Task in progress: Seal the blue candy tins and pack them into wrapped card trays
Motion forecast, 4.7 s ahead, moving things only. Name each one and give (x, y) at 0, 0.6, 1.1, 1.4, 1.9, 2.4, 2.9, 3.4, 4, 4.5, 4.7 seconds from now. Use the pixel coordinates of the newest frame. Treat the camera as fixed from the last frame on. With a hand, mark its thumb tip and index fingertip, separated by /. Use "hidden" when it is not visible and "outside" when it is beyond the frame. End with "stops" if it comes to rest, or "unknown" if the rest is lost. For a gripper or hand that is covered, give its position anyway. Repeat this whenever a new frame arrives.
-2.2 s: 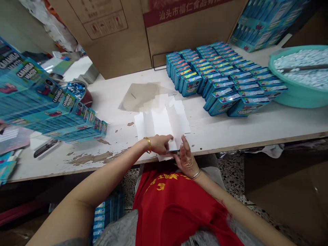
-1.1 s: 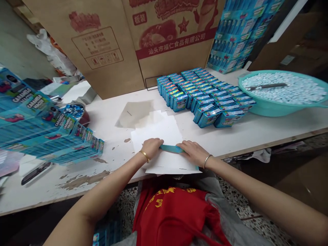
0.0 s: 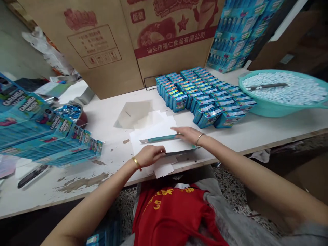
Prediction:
blue and white card tray: (167, 147) (170, 148) (170, 147) (170, 148) (167, 150) (168, 152) (173, 146) (174, 142) (173, 141) (172, 138) (172, 138)
left hand: (164, 155)/(164, 156) (164, 157)/(164, 157) (165, 154)/(166, 155) (165, 153)/(166, 155) (170, 160)/(169, 160) (155, 153)/(160, 144) (166, 170)/(170, 167) (173, 163)/(175, 156) (171, 157)/(172, 147) (176, 159)/(176, 157) (180, 162)/(175, 162)
right hand: (177, 135)/(172, 133) (183, 154)/(181, 154) (178, 156)/(183, 156) (177, 156)/(184, 158) (180, 155)/(184, 153) (165, 176)/(169, 170) (188, 166)/(178, 163) (185, 163)/(179, 158) (181, 164)/(176, 161) (182, 158)/(181, 145) (180, 151)/(179, 136)

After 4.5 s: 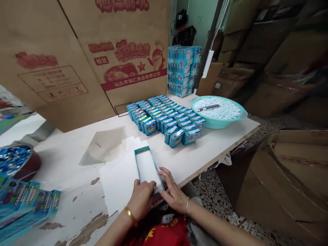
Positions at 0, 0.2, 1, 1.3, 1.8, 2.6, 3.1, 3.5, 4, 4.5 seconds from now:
blue and white card tray: (148, 169) (148, 169) (157, 165) (157, 165) (157, 173) (156, 167) (159, 169) (158, 167) (158, 164) (158, 167)
bunch of blue candy tins: (149, 126) (149, 126) (149, 126) (149, 124) (158, 153) (158, 147) stops
bunch of blue candy tins: (174, 136) (174, 136) (174, 136) (174, 136) (174, 136) (175, 134) (179, 129) (161, 169) (158, 169) (158, 172)
left hand: (155, 193)/(155, 191) (160, 196)/(155, 197) (153, 129)/(144, 117) (152, 129)/(144, 115) (160, 164)/(158, 139) (180, 143)/(177, 123) (181, 145)/(170, 109) (157, 186)/(161, 155) (167, 184)/(169, 157) (127, 152)/(126, 150)
right hand: (161, 191)/(158, 176) (159, 181)/(156, 165) (168, 170)/(163, 156) (168, 170)/(163, 156) (169, 170)/(164, 157) (167, 167)/(166, 157) (169, 166)/(166, 157) (171, 164)/(167, 155) (169, 174)/(165, 163) (176, 177)/(172, 173)

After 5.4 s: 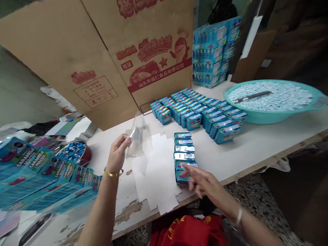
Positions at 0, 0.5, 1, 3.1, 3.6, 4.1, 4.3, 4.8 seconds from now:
blue and white card tray: (184, 162) (184, 162) (184, 162) (194, 163) (188, 173) (142, 201) (134, 228) (153, 229)
bunch of blue candy tins: (183, 142) (183, 142) (183, 142) (190, 142) (179, 148) (124, 182) (116, 207) (154, 197)
bunch of blue candy tins: (186, 168) (186, 168) (186, 168) (197, 167) (189, 181) (133, 232) outside outside
clear plastic sleeve: (139, 136) (187, 167) (262, 169) (212, 158) (205, 153) (167, 156) (164, 167) (166, 161)
left hand: (129, 138)/(129, 144) (165, 168)/(163, 178) (243, 169)/(235, 164) unknown
right hand: (190, 169)/(181, 169) (211, 173)/(205, 170) (285, 180)/(291, 182) (207, 169)/(211, 175) (203, 178)/(209, 185) (164, 171)/(162, 173) (161, 184)/(156, 180) (159, 175)/(156, 176)

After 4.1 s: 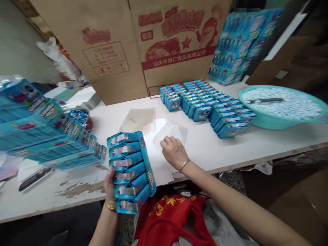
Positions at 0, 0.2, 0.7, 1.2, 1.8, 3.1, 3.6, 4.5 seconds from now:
blue and white card tray: (141, 169) (130, 190) (147, 193) (151, 189) (147, 181) stops
bunch of blue candy tins: (127, 150) (116, 171) (152, 168) (155, 166) (149, 161) stops
bunch of blue candy tins: (132, 191) (117, 217) (141, 209) (145, 204) (142, 192) stops
clear plastic sleeve: (171, 136) (163, 147) (167, 142) (168, 139) (166, 138) (159, 129) (154, 129) (149, 135)
left hand: (117, 168)/(127, 163) (106, 189)/(112, 183) (144, 180)/(143, 165) (149, 174)/(147, 161) (141, 156)/(142, 147) (144, 144)/(142, 151) (138, 146)/(138, 152) (139, 155)/(137, 160)
right hand: (167, 148)/(164, 149) (159, 160)/(154, 156) (160, 152)/(156, 152) (161, 148)/(157, 149) (170, 159)/(163, 151) (164, 149)/(162, 153) (158, 149)/(157, 153) (160, 154)/(164, 156)

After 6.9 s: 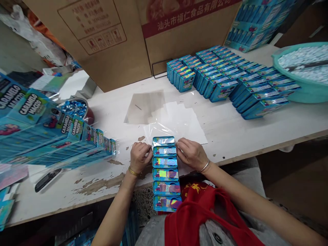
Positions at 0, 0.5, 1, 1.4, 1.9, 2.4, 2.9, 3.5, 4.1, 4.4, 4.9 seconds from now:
blue and white card tray: (167, 174) (164, 177) (164, 177) (163, 182) (164, 185) (164, 185) (166, 189) (167, 195) (172, 162) (173, 162) (175, 166)
bunch of blue candy tins: (165, 152) (160, 155) (160, 154) (157, 160) (157, 161) (156, 163) (157, 167) (156, 172) (156, 160) (156, 161) (156, 164)
bunch of blue candy tins: (167, 189) (166, 192) (166, 192) (167, 197) (168, 200) (167, 199) (168, 205) (170, 208) (184, 153) (186, 154) (188, 157)
clear plastic sleeve: (161, 129) (158, 132) (160, 129) (156, 140) (158, 138) (157, 146) (158, 152) (159, 175) (171, 156) (171, 157) (173, 160)
left hand: (151, 148)/(151, 152) (149, 156)/(150, 156) (149, 149)/(151, 148) (146, 159)/(146, 163) (146, 165)/(146, 168) (149, 170)/(150, 167) (151, 174)/(152, 173) (162, 218)/(164, 219) (201, 181)/(199, 179) (140, 163)/(138, 162) (141, 164)/(137, 171)
right hand: (177, 147)/(176, 150) (174, 149)/(176, 152) (173, 152)/(173, 154) (172, 157)/(174, 159) (171, 159)/(172, 160) (173, 162)/(174, 162) (174, 163)/(174, 162) (190, 194)/(192, 196) (203, 140)/(200, 141) (205, 155)/(207, 161) (206, 158)/(209, 163)

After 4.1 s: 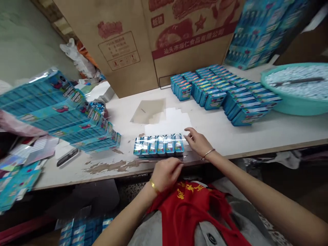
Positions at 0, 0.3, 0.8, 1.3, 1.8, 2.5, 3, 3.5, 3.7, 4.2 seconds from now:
blue and white card tray: (159, 150) (159, 149) (160, 151) (158, 154) (126, 164) (93, 163) (96, 156) stops
bunch of blue candy tins: (147, 146) (147, 146) (145, 147) (142, 150) (109, 164) (81, 164) (85, 156) stops
bunch of blue candy tins: (171, 145) (172, 145) (172, 147) (170, 149) (140, 157) (104, 157) (107, 151) stops
clear plastic sleeve: (160, 146) (159, 146) (160, 147) (158, 150) (126, 160) (93, 160) (96, 153) stops
flat white card blank: (168, 130) (168, 130) (168, 130) (168, 130) (168, 130) (168, 130) (168, 130) (168, 130) (170, 140) (174, 140)
left hand: (176, 162)/(176, 163) (134, 145)/(134, 147) (135, 146)/(132, 152) (130, 149)/(128, 157) (95, 166)/(94, 173) (69, 164)/(67, 169) (162, 169)/(159, 155) (174, 169)/(175, 163) (174, 164)/(175, 162) (174, 158)/(180, 159)
right hand: (186, 135)/(185, 137) (182, 144)/(187, 151) (181, 144)/(186, 151) (179, 148)/(181, 151) (146, 153)/(153, 160) (102, 153)/(110, 158) (179, 149)/(175, 140) (185, 153)/(180, 145) (189, 151)/(183, 143) (199, 160)/(192, 157)

